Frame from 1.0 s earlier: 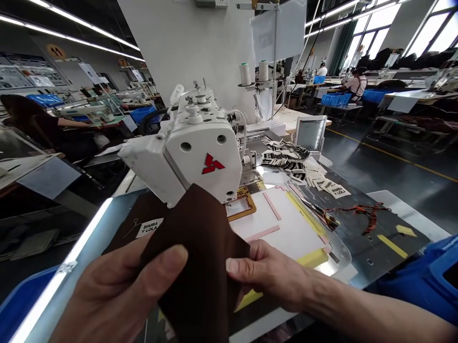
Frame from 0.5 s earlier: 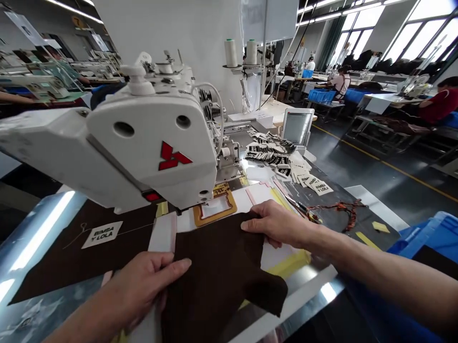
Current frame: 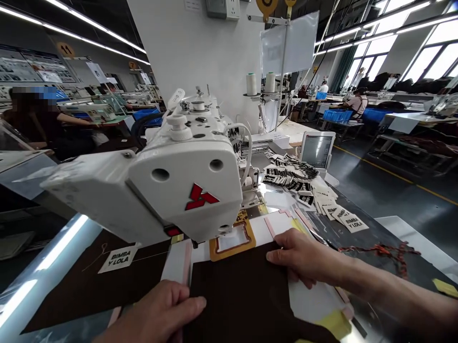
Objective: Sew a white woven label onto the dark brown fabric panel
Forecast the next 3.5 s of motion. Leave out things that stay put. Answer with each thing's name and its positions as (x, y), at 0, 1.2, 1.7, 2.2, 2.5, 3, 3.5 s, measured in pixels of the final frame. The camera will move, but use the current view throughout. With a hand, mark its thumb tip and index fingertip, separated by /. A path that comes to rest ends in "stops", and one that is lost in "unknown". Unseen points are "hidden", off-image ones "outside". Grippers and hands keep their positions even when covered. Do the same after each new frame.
dark brown fabric panel: (240, 300) (239, 271) (241, 288) (232, 295) (238, 289) (231, 273) (237, 267)
right hand: (270, 259)/(278, 265) (274, 261)/(270, 255) (279, 298)/(267, 266) unknown

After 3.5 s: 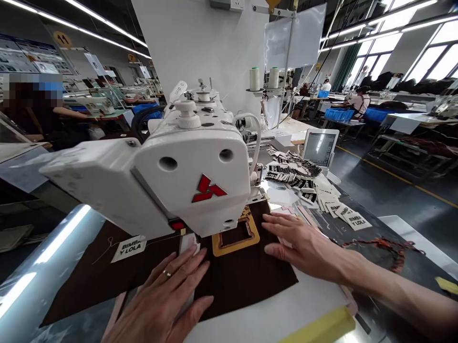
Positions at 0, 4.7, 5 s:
dark brown fabric panel: (240, 262) (232, 250) (232, 250)
white woven logo label: hidden (276, 270) (239, 275)
left hand: (207, 295)/(209, 259) (223, 300)/(228, 273) (235, 279)/(230, 301)
right hand: (268, 242)/(259, 221) (278, 266)/(284, 266) (239, 270)/(245, 268)

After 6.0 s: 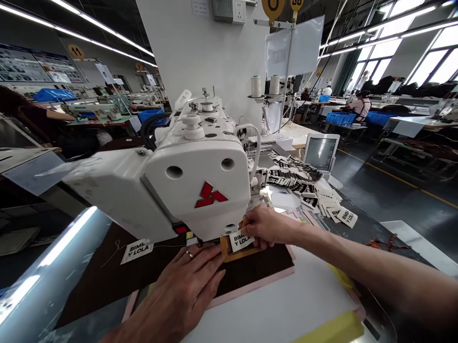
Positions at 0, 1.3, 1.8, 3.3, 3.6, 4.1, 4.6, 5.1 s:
dark brown fabric panel: (242, 261) (245, 255) (235, 260) (232, 263) (230, 264) (229, 262) (229, 263) (228, 258)
white woven logo label: (242, 240) (242, 239) (235, 242) stops
left hand: (217, 272)/(227, 254) (240, 280)/(237, 247) (235, 281)/(233, 248) (208, 289)/(216, 256) (214, 289)/(220, 253) (215, 287)/(219, 253) (216, 286)/(218, 254) (214, 275)/(219, 247)
right hand: (241, 235)/(245, 236) (250, 262)/(253, 255) (239, 273)/(238, 250) (240, 280)/(232, 249) (242, 282)/(231, 249) (241, 280)/(232, 250) (240, 278)/(233, 251) (239, 271)/(234, 247)

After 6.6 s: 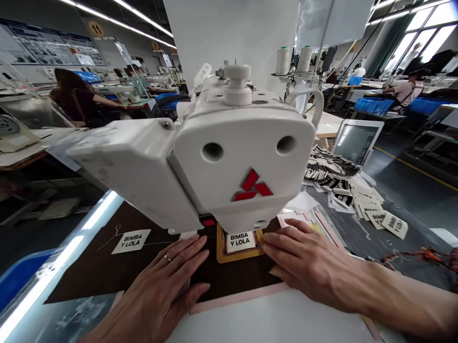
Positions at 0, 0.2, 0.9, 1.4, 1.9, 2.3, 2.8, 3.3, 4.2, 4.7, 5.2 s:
dark brown fabric panel: (238, 267) (235, 270) (247, 268) (245, 270) (255, 260) (255, 260) (255, 260) (254, 243) (252, 254) (257, 255) (256, 253)
white woven logo label: (240, 240) (240, 240) (248, 235) (247, 236) (244, 240) (242, 239) (244, 238) (250, 236) (260, 232) stops
left hand: (203, 285)/(211, 250) (205, 271)/(217, 249) (236, 265)/(248, 238) (235, 265)/(248, 240) (236, 267)/(250, 242) (238, 267)/(250, 243) (240, 264)/(251, 241) (234, 250)/(243, 230) (195, 264)/(207, 238) (227, 277)/(224, 248) (218, 267)/(227, 264)
right hand: (272, 270)/(260, 253) (267, 286)/(255, 266) (257, 289)/(249, 262) (254, 292)/(249, 262) (285, 295)/(275, 273) (281, 287)/(275, 271) (285, 278)/(277, 261) (288, 274)/(283, 262) (301, 264)/(291, 256) (296, 275)/(293, 259) (285, 281)/(290, 267)

